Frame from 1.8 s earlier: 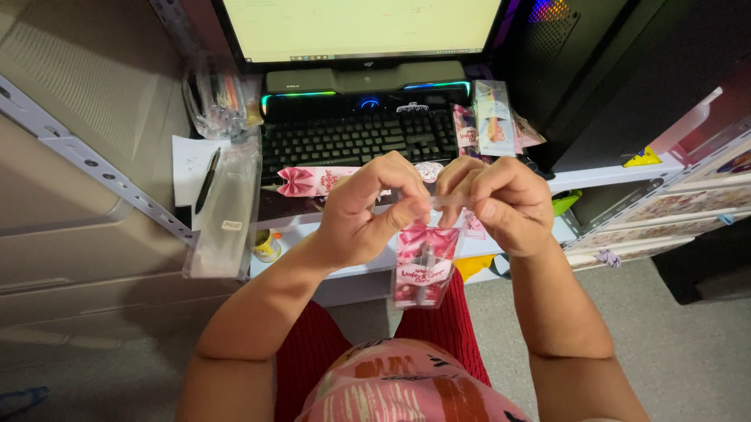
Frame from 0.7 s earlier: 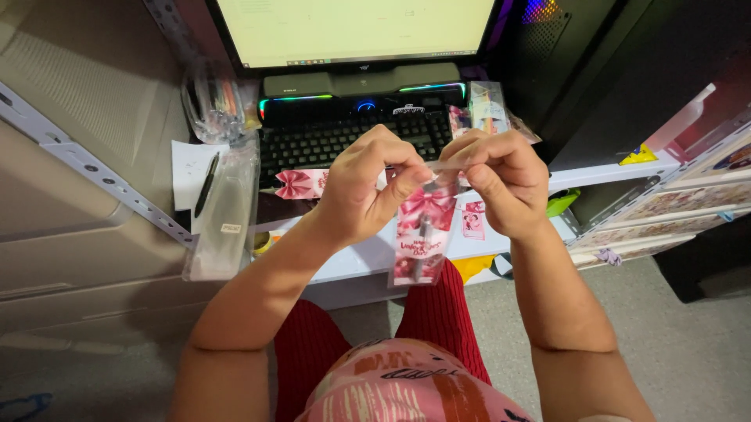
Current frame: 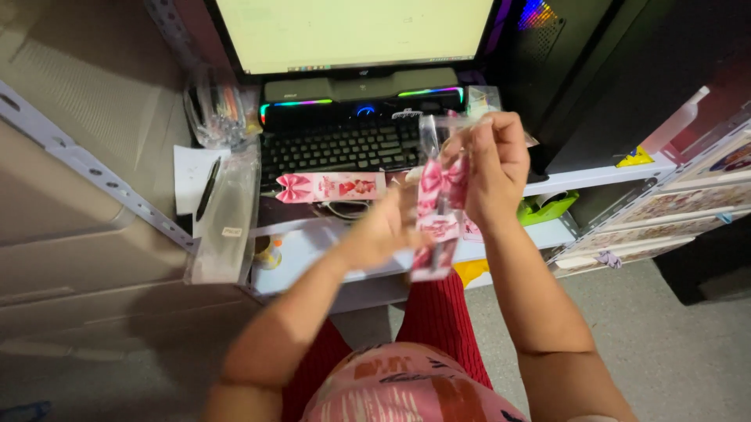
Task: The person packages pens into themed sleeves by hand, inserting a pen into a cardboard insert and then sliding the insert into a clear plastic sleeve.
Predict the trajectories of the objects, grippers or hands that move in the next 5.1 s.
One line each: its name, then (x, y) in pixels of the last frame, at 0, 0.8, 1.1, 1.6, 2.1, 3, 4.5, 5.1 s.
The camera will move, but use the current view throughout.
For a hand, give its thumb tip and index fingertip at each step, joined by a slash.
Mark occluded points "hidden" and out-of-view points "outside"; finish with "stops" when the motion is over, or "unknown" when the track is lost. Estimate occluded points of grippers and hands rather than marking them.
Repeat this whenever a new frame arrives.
Valentine pen package in clear sleeve: (439, 205) (422, 206) (411, 200) (411, 196) (410, 195) (415, 222) (419, 248) (430, 255)
left hand: (437, 241)/(430, 182) (423, 245)/(414, 201) (414, 238)/(405, 201) (395, 214)/(401, 198) (392, 209)/(400, 197) (410, 184)/(414, 184) (416, 213)/(414, 186) (430, 213)/(433, 204)
right hand: (488, 127)/(478, 132) (439, 188)/(434, 189) (444, 183)/(431, 184) (423, 204)/(422, 203) (424, 203)/(422, 206) (437, 182)/(436, 183) (439, 207)/(434, 202) (430, 220)/(428, 213)

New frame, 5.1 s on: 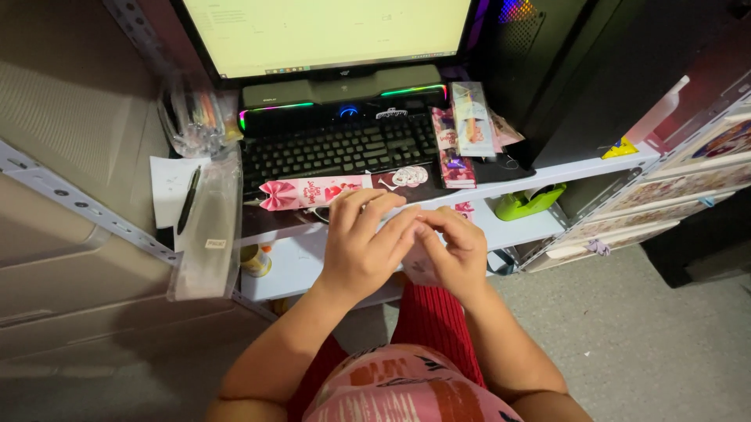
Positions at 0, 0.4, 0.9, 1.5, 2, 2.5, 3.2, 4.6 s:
Valentine pen package in clear sleeve: (418, 260) (416, 268) (412, 270) (423, 237) (411, 242) (397, 252) (384, 249) (397, 247)
left hand: (415, 218)/(418, 209) (405, 218)/(410, 216) (398, 217)/(403, 223) (270, 186)/(267, 193) (336, 259)/(334, 227) (392, 222)/(385, 214) (377, 212)/(373, 203) (386, 224)/(386, 220)
right hand: (417, 224)/(414, 217) (415, 229)/(411, 223) (415, 228)/(408, 227) (460, 209)/(454, 202) (436, 200)/(434, 194) (427, 208)/(431, 189) (413, 209)/(415, 190) (430, 206)/(433, 207)

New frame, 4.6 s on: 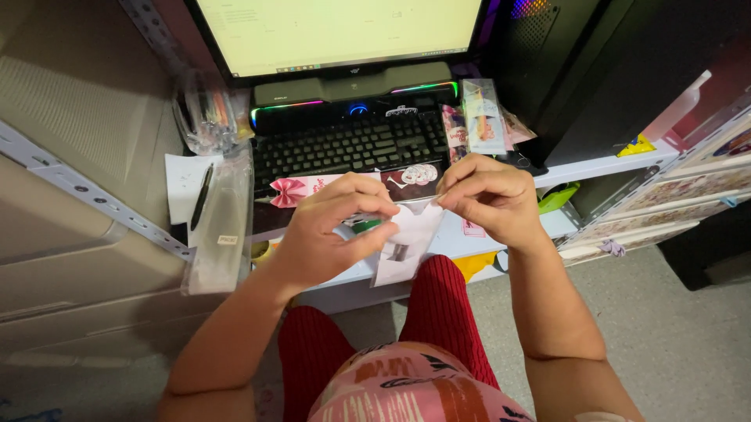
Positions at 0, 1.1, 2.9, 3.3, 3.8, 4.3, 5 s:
Valentine pen package in clear sleeve: (405, 244) (394, 245) (521, 100) (497, 110) stops
pink Valentine card insert with bow: (323, 188) (323, 188) (323, 188) (323, 188) (315, 182) (324, 156) (342, 231)
black pen: (202, 196) (202, 196) (202, 196) (202, 196) (200, 179) (253, 159) (373, 237)
right hand: (440, 203)/(442, 204) (404, 222)/(406, 204) (479, 117)/(488, 103) (375, 196)/(367, 177) (367, 195)/(366, 182) (386, 176)/(390, 160) (399, 230)/(404, 216)

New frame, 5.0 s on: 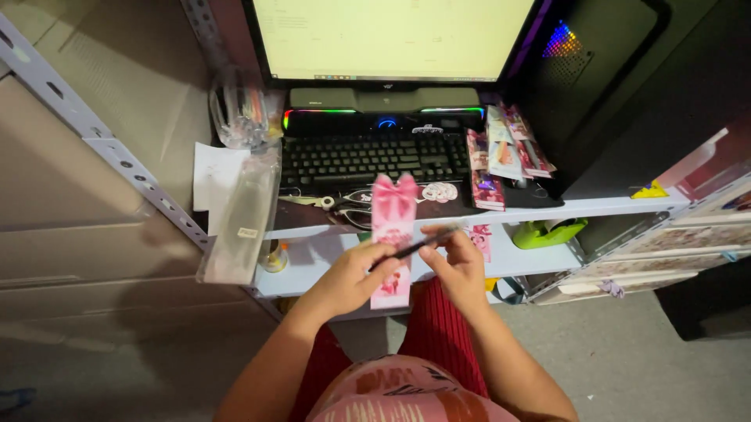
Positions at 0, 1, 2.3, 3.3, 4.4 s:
pink Valentine card insert with bow: (392, 240) (430, 249) (449, 245) (449, 262) (457, 262)
black pen: (411, 250) (480, 212) (486, 210) (480, 212) (482, 214)
left hand: (396, 263)/(399, 260) (410, 279)/(413, 226) (405, 280)/(425, 225) (406, 285)/(420, 223) (412, 284)/(434, 225)
right hand: (422, 247)/(428, 233) (484, 205)/(492, 175) (484, 211)/(493, 167) (466, 213)/(481, 182) (486, 206)/(491, 175)

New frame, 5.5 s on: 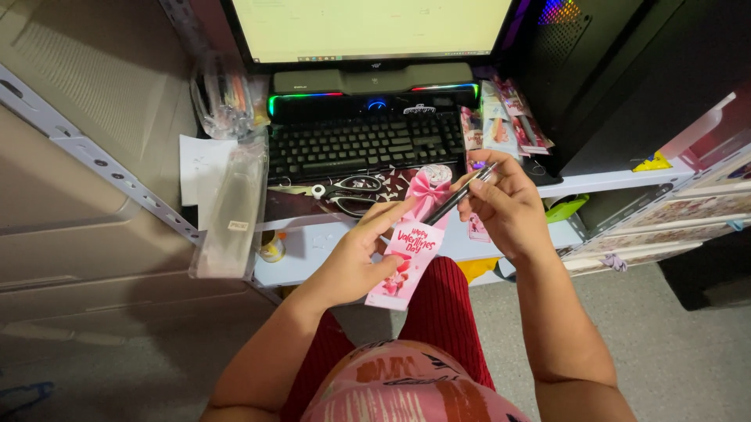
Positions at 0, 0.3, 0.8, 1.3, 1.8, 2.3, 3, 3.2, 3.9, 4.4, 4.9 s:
black pen: (453, 199) (448, 203) (441, 207) (438, 212) (434, 213) (423, 223) (411, 232) (407, 235) stops
left hand: (399, 261)/(411, 200) (394, 254)/(409, 196) (394, 251)/(417, 219) (400, 260)/(420, 219) (400, 257)/(424, 219) (403, 248)/(421, 214) (406, 241)/(397, 200) (410, 229)/(417, 224) (399, 216)/(408, 246) (398, 215)/(412, 237) (397, 216)/(417, 215)
right hand: (474, 183)/(474, 154) (467, 184)/(467, 148) (460, 189)/(460, 154) (454, 190)/(455, 161) (450, 191)/(451, 163) (442, 194)/(433, 174) (433, 206)/(427, 178) (419, 210)/(420, 182) (406, 216)/(411, 189) (414, 207)/(420, 182) (419, 197)/(420, 178)

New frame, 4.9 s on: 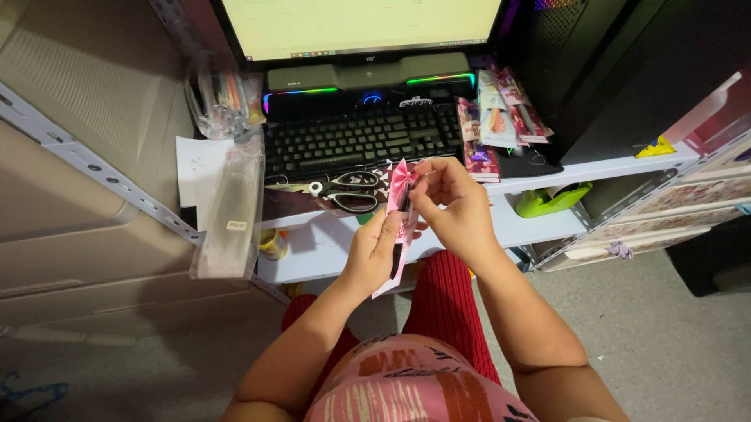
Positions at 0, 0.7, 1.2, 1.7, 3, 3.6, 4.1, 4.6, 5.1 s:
pink Valentine card insert with bow: (398, 229) (398, 228) (376, 223) (406, 226) (413, 230) (426, 224) (427, 224) (432, 222) (435, 207)
black pen: (400, 232) (398, 234) (378, 229) (408, 233) (417, 234) (428, 229) (430, 229) (434, 225) (436, 214)
empty clear plastic sleeve: hidden hidden hidden hidden (238, 169) (231, 116) (226, 105) (205, 48) (294, 96)
left hand: (395, 212)/(415, 211) (390, 209)/(410, 207) (363, 199)/(375, 188) (250, 139)/(248, 138) (227, 125)/(224, 128) (211, 42)/(206, 54) (201, 49)/(198, 66) outside (257, 5)/(256, 19)
right hand: (416, 193)/(416, 173) (411, 200)/(418, 175) (379, 225)/(380, 219) (410, 220)/(409, 222) (419, 225)/(421, 228) (432, 223)/(431, 220) (435, 222)/(434, 219) (439, 220)/(438, 217) (444, 209)/(442, 202)

